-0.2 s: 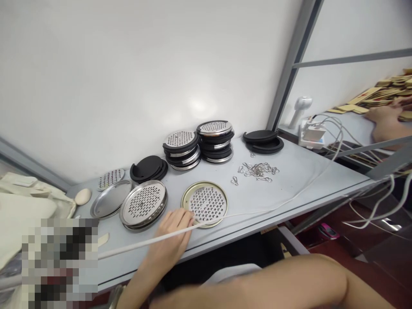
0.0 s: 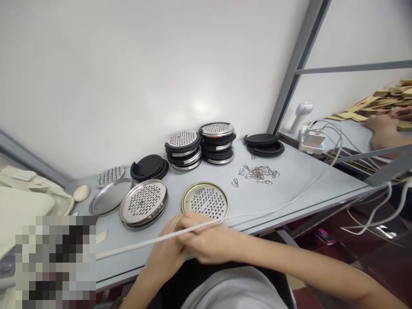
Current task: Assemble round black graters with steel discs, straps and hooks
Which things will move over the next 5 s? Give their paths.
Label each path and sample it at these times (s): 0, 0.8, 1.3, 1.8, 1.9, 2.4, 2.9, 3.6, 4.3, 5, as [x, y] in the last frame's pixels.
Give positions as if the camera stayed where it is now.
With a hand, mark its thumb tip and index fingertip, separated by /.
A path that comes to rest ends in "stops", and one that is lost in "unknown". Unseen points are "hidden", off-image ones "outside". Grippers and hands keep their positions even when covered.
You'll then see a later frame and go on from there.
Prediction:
gold-coloured round metal tray: [205, 203] [202, 206] [197, 209] [192, 215] [194, 213] [198, 211] [200, 209] [196, 208] stops
flat perforated steel disc: [208, 204] [203, 206] [200, 209] [195, 215] [196, 213] [200, 210] [201, 208] [197, 206] stops
left hand: [192, 233]/[197, 224] [186, 234]/[200, 223] [179, 223]/[185, 217] [196, 241]/[201, 240] [195, 239]/[202, 239] [192, 239]/[202, 236] [195, 239]/[203, 229] [189, 237]/[203, 230] [192, 240]/[203, 230] [187, 237]/[201, 228]
right hand: [184, 243]/[183, 243] [208, 206]/[203, 209] [207, 223]/[204, 207] [206, 235]/[199, 208] [204, 234]/[196, 209] [204, 230]/[198, 212] [204, 223]/[199, 210] [204, 222]/[200, 207] [204, 221]/[201, 205] [206, 215]/[202, 213]

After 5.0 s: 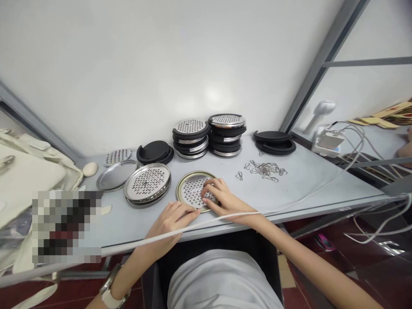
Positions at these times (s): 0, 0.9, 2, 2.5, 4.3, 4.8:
left hand: [186, 219]/[201, 213] [187, 224]/[203, 213] [198, 204]/[196, 206] [200, 208]/[190, 191] [197, 205]/[208, 173] [199, 192]/[196, 178]
right hand: [207, 201]/[203, 199] [204, 202]/[198, 197] [205, 201]/[197, 198] [205, 202]/[199, 198] [206, 199]/[199, 193] [211, 193]/[205, 182]

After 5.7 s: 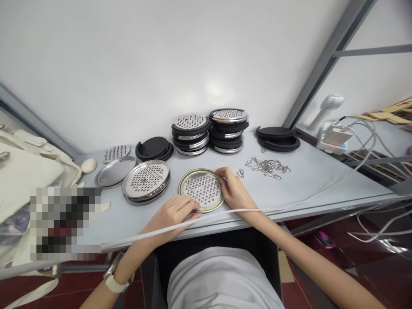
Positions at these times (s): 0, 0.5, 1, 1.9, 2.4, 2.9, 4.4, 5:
rimmed perforated steel lid: [146, 179] [146, 179] [146, 178] [184, 179] [202, 186] [198, 189] [201, 190] [202, 189]
left hand: [197, 214]/[200, 211] [162, 187]/[163, 182] [159, 188]/[161, 186] [161, 195]/[156, 195] [189, 199]/[178, 182] [184, 197]/[177, 181] [188, 205]/[179, 182] [190, 204]/[185, 184]
right hand: [222, 181]/[216, 174] [219, 183]/[215, 178] [219, 183]/[214, 179] [208, 193]/[208, 167] [220, 176]/[218, 164] [212, 182]/[209, 172] [221, 178]/[212, 176] [222, 181]/[210, 173]

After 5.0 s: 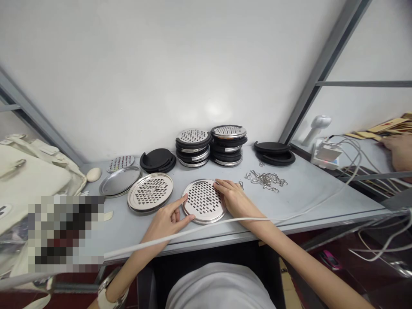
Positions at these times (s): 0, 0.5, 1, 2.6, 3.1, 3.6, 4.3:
rimmed perforated steel lid: [204, 200] [205, 200] [204, 201] [207, 200] [229, 182] [226, 187] [219, 203]
round black holder with strap: [157, 160] [157, 160] [157, 160] hidden hidden hidden [208, 202]
right hand: [223, 192]/[212, 184] [224, 191]/[213, 183] [222, 189]/[218, 185] [215, 206]/[217, 178] [244, 174]/[253, 161] [242, 175]/[241, 170] [232, 187]/[228, 182]

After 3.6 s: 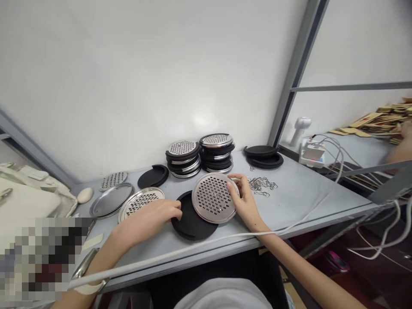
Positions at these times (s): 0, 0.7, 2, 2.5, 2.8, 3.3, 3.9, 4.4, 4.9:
rimmed perforated steel lid: [216, 197] [211, 214] [206, 214] [203, 211] [202, 211] [199, 211] stops
right hand: [230, 184]/[229, 179] [222, 196]/[219, 191] [214, 199]/[211, 192] [208, 211]/[208, 186] [209, 236]/[206, 188] [202, 237]/[203, 188] [201, 235]/[204, 186] [202, 225]/[203, 189] [205, 212]/[203, 191]

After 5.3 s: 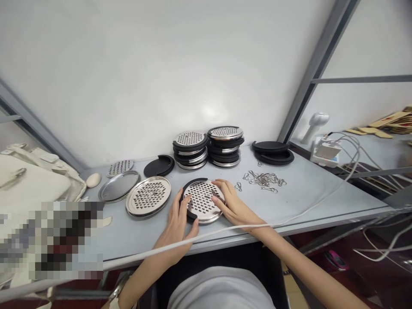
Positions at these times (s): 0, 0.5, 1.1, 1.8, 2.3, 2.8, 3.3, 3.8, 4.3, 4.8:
rimmed perforated steel lid: [203, 201] [201, 198] [198, 194] [197, 194] [195, 195] hidden hidden hidden hidden hidden
round black holder with strap: [201, 201] [198, 198] [195, 194] [195, 194] [193, 196] [192, 203] [202, 207] [204, 199] stops
small metal hook: [238, 186] hidden hidden hidden [219, 201] [223, 190] [224, 186] [228, 184] [232, 181] [230, 189]
right hand: [215, 198]/[211, 184] [225, 190]/[226, 180] [229, 192]/[226, 184] [222, 197]/[214, 188] [221, 195]/[215, 185] [226, 188]/[221, 183] [225, 190]/[223, 184] [224, 191]/[221, 186] [234, 182]/[234, 177] [228, 188]/[225, 183]

